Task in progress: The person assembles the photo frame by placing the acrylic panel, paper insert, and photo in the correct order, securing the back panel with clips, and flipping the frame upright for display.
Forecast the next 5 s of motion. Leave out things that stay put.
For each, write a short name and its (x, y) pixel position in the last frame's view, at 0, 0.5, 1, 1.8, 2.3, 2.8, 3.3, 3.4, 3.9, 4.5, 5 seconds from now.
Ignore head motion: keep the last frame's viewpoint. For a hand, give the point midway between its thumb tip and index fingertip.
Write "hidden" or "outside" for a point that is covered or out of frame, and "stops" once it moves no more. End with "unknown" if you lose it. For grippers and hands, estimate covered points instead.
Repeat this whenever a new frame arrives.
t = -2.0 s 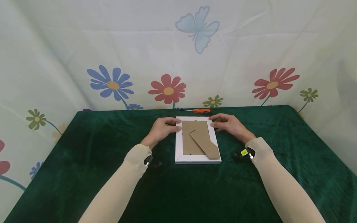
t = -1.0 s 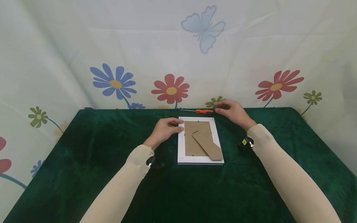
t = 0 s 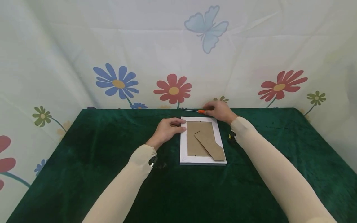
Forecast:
orange-handled screwdriver: (200, 111) (200, 111) (207, 110) (219, 117) (225, 121) (231, 127) (234, 131) stops
right hand: (200, 111) (200, 112) (207, 111) (217, 117) (221, 122) (227, 128) (231, 131) stops

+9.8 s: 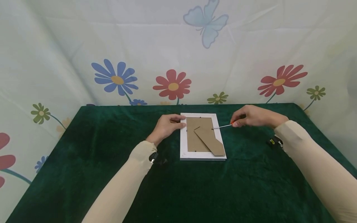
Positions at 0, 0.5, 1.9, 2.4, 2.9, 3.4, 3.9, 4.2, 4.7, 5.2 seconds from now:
orange-handled screwdriver: (231, 125) (232, 125) (218, 115) (219, 118) (220, 118) stops
right hand: (227, 125) (227, 125) (214, 116) (215, 117) stops

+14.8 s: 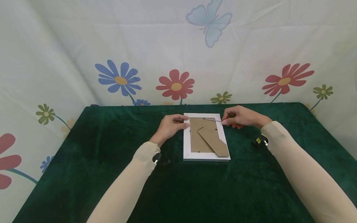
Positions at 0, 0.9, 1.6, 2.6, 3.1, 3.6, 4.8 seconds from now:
orange-handled screwdriver: (223, 122) (216, 121) (212, 124) (211, 128) stops
right hand: (218, 122) (210, 121) (208, 124) (206, 127) (206, 128) stops

